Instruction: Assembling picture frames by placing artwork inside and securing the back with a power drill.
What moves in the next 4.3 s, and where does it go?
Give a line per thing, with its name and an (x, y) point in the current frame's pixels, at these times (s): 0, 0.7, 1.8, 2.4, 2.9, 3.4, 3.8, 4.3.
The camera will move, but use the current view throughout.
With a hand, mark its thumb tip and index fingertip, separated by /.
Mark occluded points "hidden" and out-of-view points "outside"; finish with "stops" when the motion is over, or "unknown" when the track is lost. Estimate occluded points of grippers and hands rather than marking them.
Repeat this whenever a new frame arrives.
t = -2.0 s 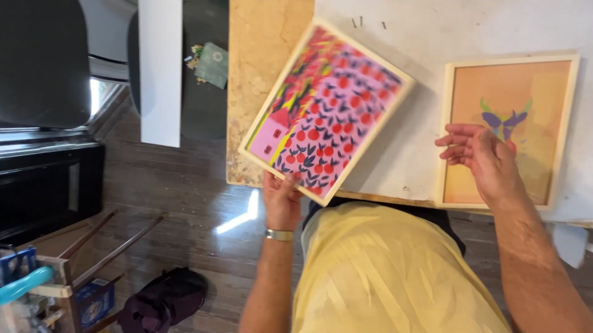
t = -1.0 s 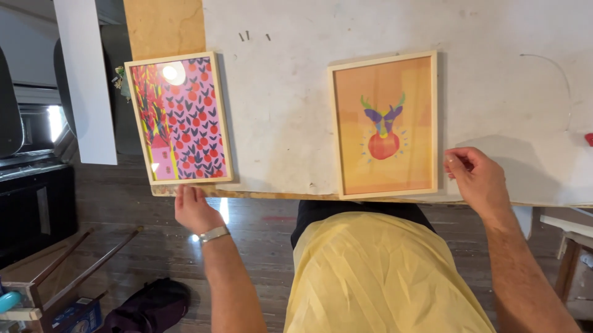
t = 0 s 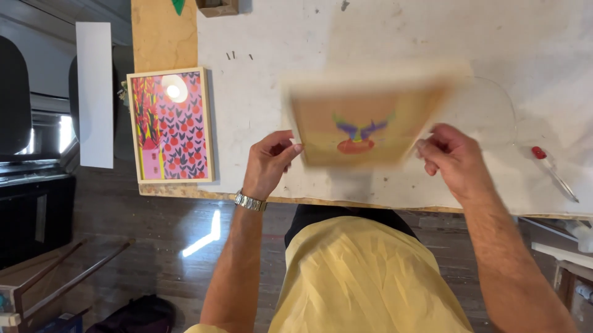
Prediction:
framed orange deer picture with brown backing: (366, 120) (335, 125) (340, 121) stops
orange and black cordless drill: hidden hidden hidden hidden (517, 214) (311, 194) (300, 197) (298, 201)
left hand: (299, 149)/(297, 136) (290, 140)/(286, 122) (295, 172)/(292, 172) (294, 143)/(293, 144) (287, 178)/(284, 180) (290, 169)/(284, 178) (291, 174)/(283, 180) (286, 168)/(280, 176)
right hand: (419, 146)/(421, 139) (372, 135)/(382, 120) unknown

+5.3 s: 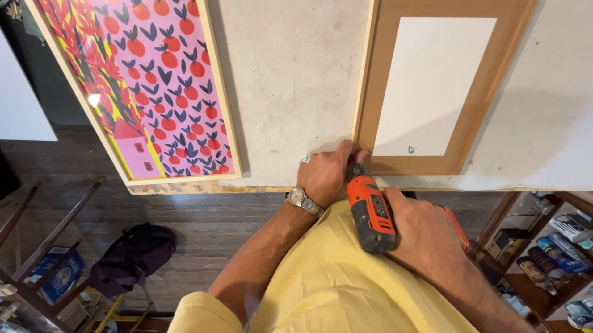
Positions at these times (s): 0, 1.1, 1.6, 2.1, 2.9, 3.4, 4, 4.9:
right hand: (378, 225)/(387, 211) (382, 225)/(388, 215) (381, 226)/(388, 214) (381, 225)/(386, 212) (379, 226)/(385, 211) (382, 225)/(386, 212) (379, 227)/(384, 210) (389, 214)/(390, 198)

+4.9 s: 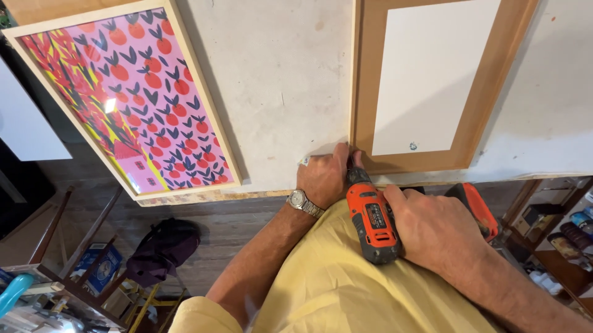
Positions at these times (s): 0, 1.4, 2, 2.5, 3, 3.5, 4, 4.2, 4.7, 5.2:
orange and black cordless drill: (376, 218) (370, 217) (387, 224) (526, 211) (541, 214) (524, 205) stops
left hand: (360, 153)/(345, 156) (359, 151)/(345, 155) (357, 151)/(342, 155) (298, 155)/(309, 154) (452, 190)/(458, 172) (482, 153)/(463, 155) (478, 150)/(461, 155) (478, 150)/(462, 155) (505, 145)/(484, 152) (499, 138)/(486, 141)
right hand: (395, 217)/(396, 200) (373, 229)/(386, 220) (378, 246)/(386, 214) (488, 227)/(499, 191) (540, 237)/(538, 204) (538, 223)/(534, 195) (539, 221)/(538, 198) (535, 222)/(538, 198) (540, 216)/(546, 200) (539, 216)/(547, 203)

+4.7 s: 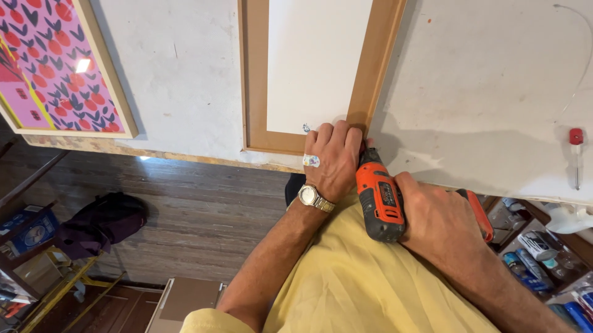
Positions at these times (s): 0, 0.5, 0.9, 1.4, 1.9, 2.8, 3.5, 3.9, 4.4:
orange and black cordless drill: (383, 198) (383, 200) (378, 202) (369, 207) (369, 207) (368, 205) (350, 202) (352, 200) (402, 190)
left hand: (368, 137)/(354, 143) (364, 130)/(356, 133) (366, 128)/(354, 135) (366, 124)/(353, 133) (365, 124)/(352, 133) (366, 122)/(350, 129) (370, 121)/(343, 129) (369, 121)/(342, 128) (364, 141)/(343, 132)
right hand: (391, 212)/(402, 200) (391, 212)/(402, 203) (383, 215)/(396, 206) (381, 216)/(389, 211) (377, 217)/(388, 211) (376, 213)/(381, 199) (351, 212)/(359, 210) (347, 209)/(361, 215) (383, 208)/(396, 184)

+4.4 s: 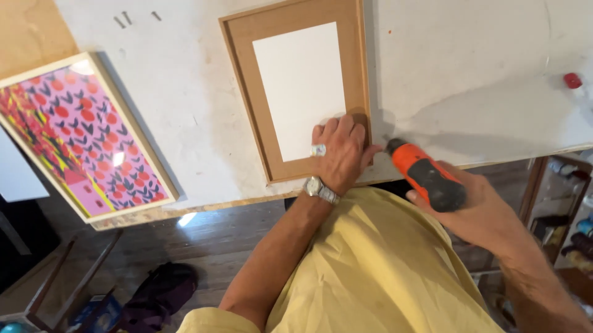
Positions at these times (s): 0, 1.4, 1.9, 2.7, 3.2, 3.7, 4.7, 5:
orange and black cordless drill: (426, 176) (459, 115) stops
thin hanging wire: (549, 23) (549, 17) outside (300, 148) (300, 165) (301, 161) (300, 152) (288, 158)
small dark screw: (156, 16) (156, 16) (156, 16) (147, 22) (165, 45) stops
bunch of small screws: hidden hidden hidden hidden hidden hidden (128, 35) (143, 62)
right hand: (413, 196)/(418, 172) (540, 37)/(546, 42) (534, 35)/(552, 23) (340, 134)/(337, 126) (343, 152)/(337, 148) (341, 151)/(337, 148) (345, 141)/(340, 138) (340, 144)/(337, 142)

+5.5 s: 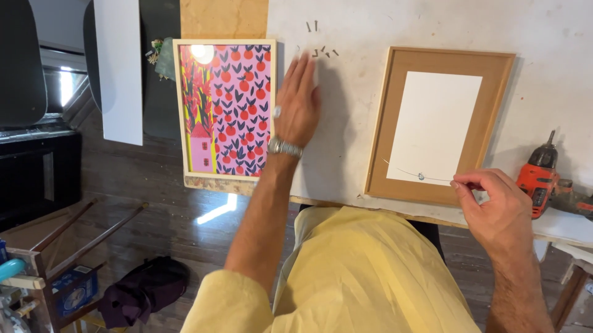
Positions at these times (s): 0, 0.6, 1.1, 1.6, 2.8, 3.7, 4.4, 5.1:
small dark screw: (335, 53) (335, 53) (335, 53) (335, 53) (335, 53) (335, 53) (305, 96) hidden
bunch of small screws: (321, 53) (321, 53) (321, 53) (319, 61) (320, 56) (324, 117) stops
left hand: (317, 88)/(313, 59) (351, 152)/(335, 115) (320, 94)/(319, 81) (319, 56)/(317, 65) (309, 51)/(320, 50) (326, 66)/(327, 63) (302, 94)/(307, 94) (314, 126)/(317, 128)
right hand: (459, 183)/(459, 181) (459, 193)/(456, 190) (455, 188)/(452, 187) (460, 184)/(458, 182) (452, 172)/(452, 171) (454, 177)/(453, 174) (463, 179)/(461, 180) (448, 186)/(447, 186)

